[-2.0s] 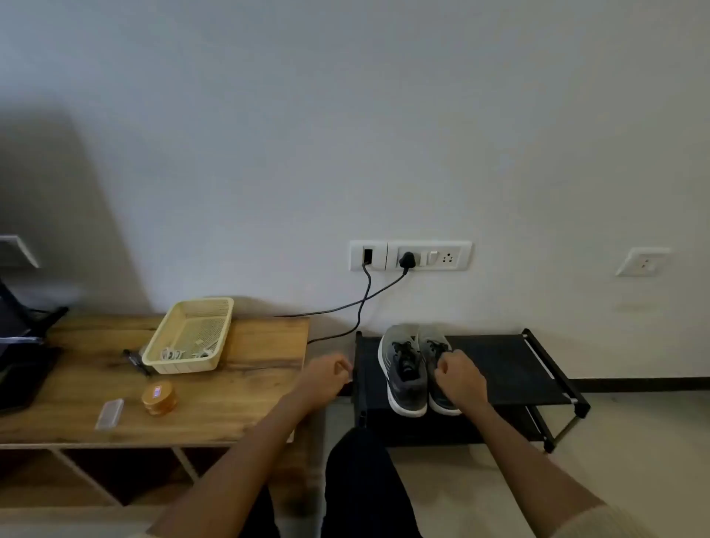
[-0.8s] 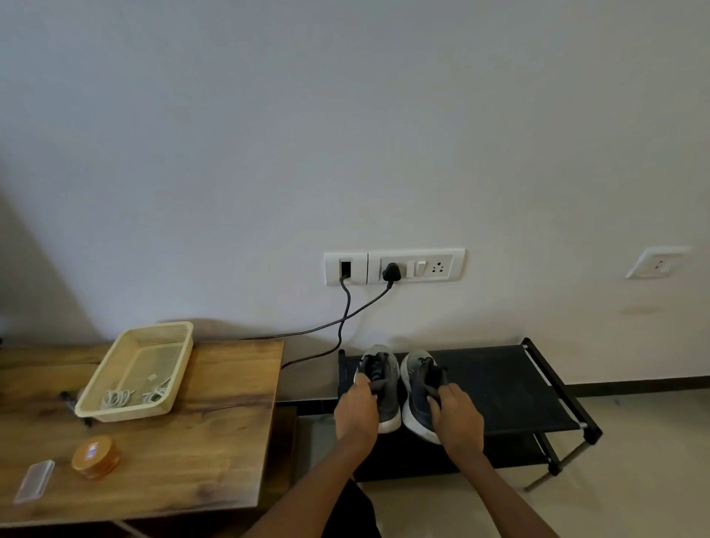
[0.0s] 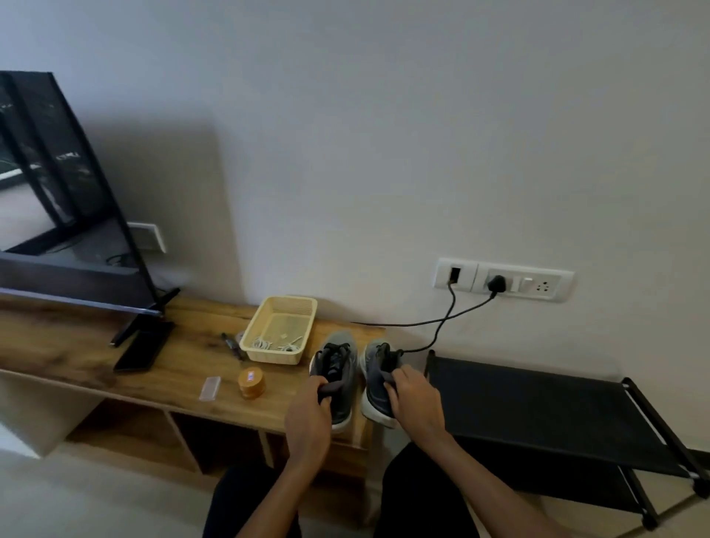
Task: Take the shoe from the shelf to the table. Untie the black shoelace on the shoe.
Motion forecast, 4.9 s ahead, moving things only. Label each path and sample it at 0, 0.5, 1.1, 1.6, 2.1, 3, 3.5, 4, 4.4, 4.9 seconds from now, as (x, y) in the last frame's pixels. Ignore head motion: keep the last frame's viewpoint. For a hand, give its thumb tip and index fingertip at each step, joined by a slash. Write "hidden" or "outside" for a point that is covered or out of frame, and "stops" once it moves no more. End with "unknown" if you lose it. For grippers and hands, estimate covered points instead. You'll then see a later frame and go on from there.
grey sneaker with white sole: (335, 375) (305, 383) (295, 377) stops
grey sneaker with white sole: (379, 380) (351, 380) (346, 377) (346, 383) stops
black shoelace: (387, 359) (387, 359) (387, 359) (387, 359) (347, 362) (352, 362) (353, 359) (354, 368) (359, 358) (353, 360)
left hand: (327, 395)/(328, 380) (297, 414)/(294, 400) (286, 418)/(277, 405) (308, 410)/(297, 385) (342, 380)/(340, 374) (354, 378)/(349, 378) (354, 362)/(359, 363) (358, 400)/(351, 369) (314, 412)/(321, 412) (304, 444)/(326, 434)
right hand: (385, 399)/(392, 395) (356, 425)/(355, 416) (344, 433)/(346, 422) (356, 419)/(356, 398) (363, 375)/(357, 372) (374, 370)/(372, 368) (355, 371)/(351, 365) (364, 363)/(358, 364) (397, 347)/(388, 347) (435, 373)/(437, 361)

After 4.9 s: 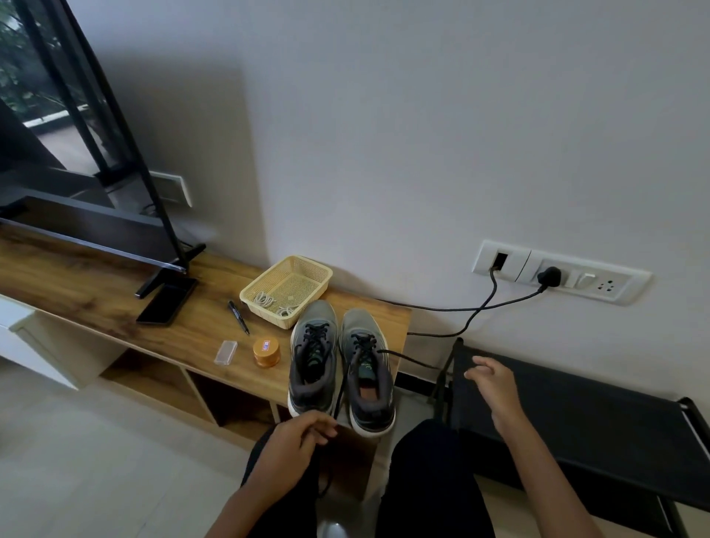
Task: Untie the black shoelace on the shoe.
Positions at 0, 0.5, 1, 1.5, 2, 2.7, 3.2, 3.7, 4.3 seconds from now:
left hand: (313, 432)/(337, 427) (355, 359)/(361, 352) (358, 350)/(368, 342) (369, 347)/(367, 344) (351, 332)/(349, 334) (359, 334)/(360, 337) (363, 350)/(364, 346) (365, 338)/(364, 339) (374, 350)/(370, 345)
right hand: (465, 373)/(469, 358) (372, 363)/(375, 360) (381, 358)/(379, 359) (383, 358)/(378, 358) (387, 358)/(384, 358) (384, 354)/(389, 356) (382, 357)/(395, 353) stops

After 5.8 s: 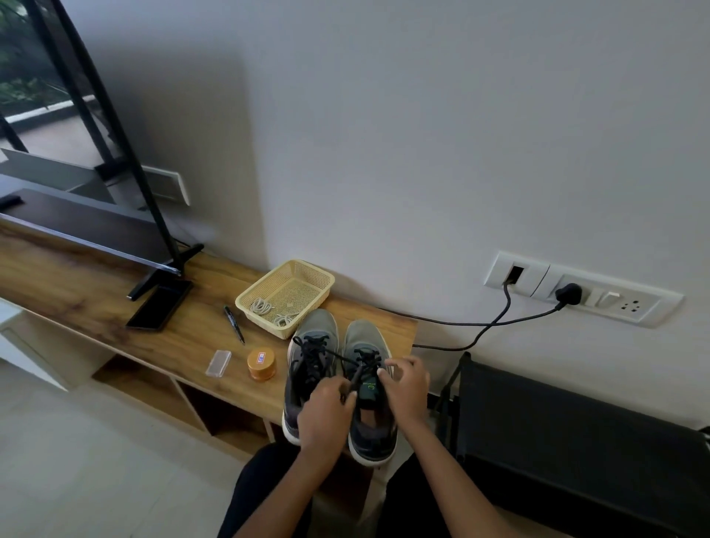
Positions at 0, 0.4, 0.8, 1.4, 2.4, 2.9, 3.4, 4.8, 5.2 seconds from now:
left hand: (355, 387)/(349, 382) (364, 371)/(352, 366) (361, 368)/(351, 372) (350, 369)/(343, 376) (351, 370)/(344, 377) (349, 369)/(341, 373) (350, 370)/(344, 377) (362, 383)/(349, 372) (367, 359)/(368, 354)
right hand: (380, 367)/(385, 362) (370, 370)/(364, 366) (368, 365)/(369, 368) (383, 358)/(383, 345) (404, 356)/(406, 346) (370, 374)/(368, 374) (407, 366)/(411, 355) (432, 380)/(436, 378) (372, 377)/(381, 371)

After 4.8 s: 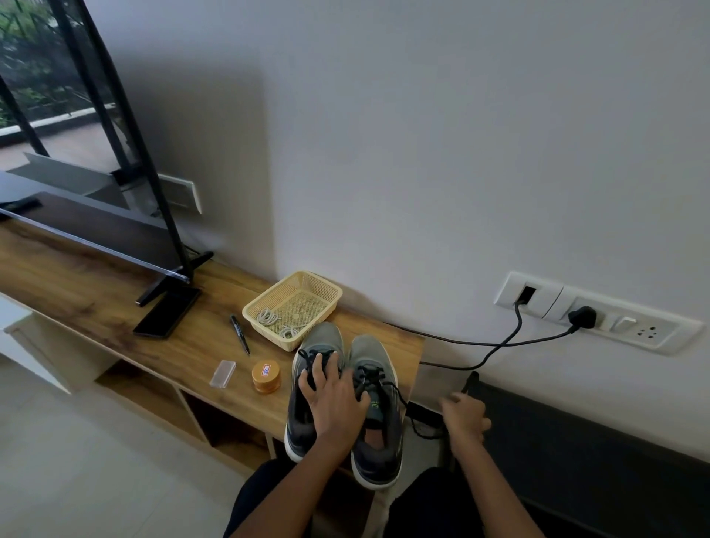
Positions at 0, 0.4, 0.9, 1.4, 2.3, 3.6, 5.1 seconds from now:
left hand: (368, 401)/(355, 389) (373, 376)/(374, 371) (372, 369)/(368, 363) (364, 390)/(359, 391) (357, 389)/(357, 388) (355, 386)/(354, 392) (352, 386)/(349, 395)
right hand: (439, 401)/(443, 399) (378, 396)/(388, 389) (382, 404)/(388, 401) (374, 375)/(368, 371) (399, 375)/(400, 378) (398, 367)/(398, 358) (369, 381)/(369, 383)

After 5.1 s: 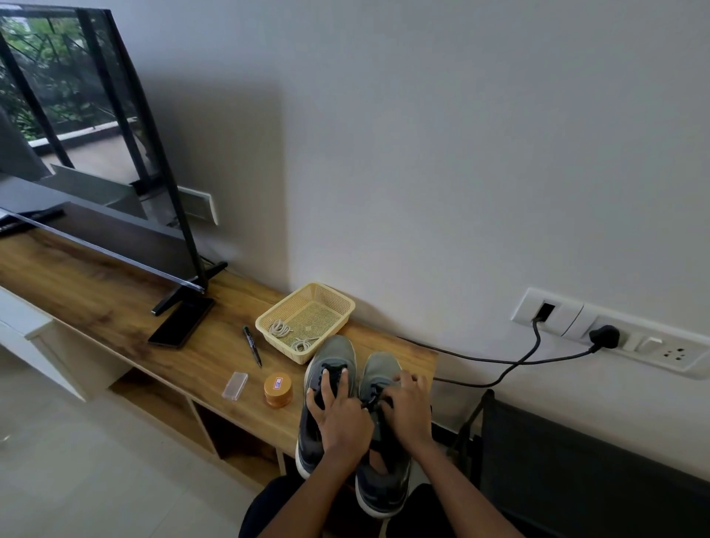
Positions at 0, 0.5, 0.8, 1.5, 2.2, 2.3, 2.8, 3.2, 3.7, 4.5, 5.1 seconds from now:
black shoelace: (377, 398) (390, 398) (382, 395) (390, 403) (393, 405) (394, 405) (384, 397) (393, 407) (382, 395) (390, 402) (393, 406)
left hand: (366, 402)/(362, 412) (365, 403)/(360, 410) (375, 398)/(364, 395) (364, 396)/(357, 403) (386, 400)/(384, 394) (386, 397)/(384, 395) (354, 372)/(349, 367) (386, 405)/(382, 395) (353, 373)/(357, 374) (379, 389)/(375, 381) (391, 401)/(387, 392)
right hand: (383, 398)/(382, 399) (441, 390)/(436, 391) (382, 394)/(383, 387) (458, 383)/(453, 385) (391, 414)/(399, 410) (388, 422)/(398, 418) (390, 433)/(399, 424) (381, 443)/(396, 427) (390, 434)/(402, 423) (387, 441)/(400, 428) (382, 441)/(394, 428)

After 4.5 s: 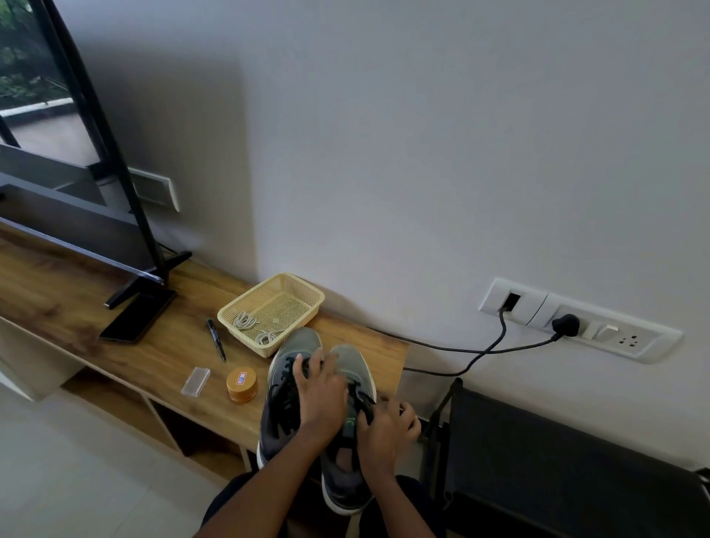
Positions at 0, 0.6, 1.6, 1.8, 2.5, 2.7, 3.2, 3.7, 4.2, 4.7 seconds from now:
black shoelace: (357, 395) (360, 398) (350, 393) (359, 399) (337, 385) (336, 384) (350, 389) stops
left hand: (346, 382)/(343, 374) (358, 394)/(354, 384) (328, 393)/(328, 367) (355, 399)/(350, 397) (311, 379)/(313, 380) (309, 382)/(302, 353) (336, 386)/(334, 390) (329, 385)/(331, 399) (336, 388)/(333, 397) (344, 387)/(338, 375)
right hand: (354, 434)/(367, 421) (349, 434)/(361, 421) (354, 434)/(365, 415) (350, 430)/(363, 413) (355, 436)/(365, 426) (348, 442)/(361, 431) (352, 383)/(350, 379) (348, 389)/(344, 392) (380, 382)/(373, 388) (350, 388)/(351, 383)

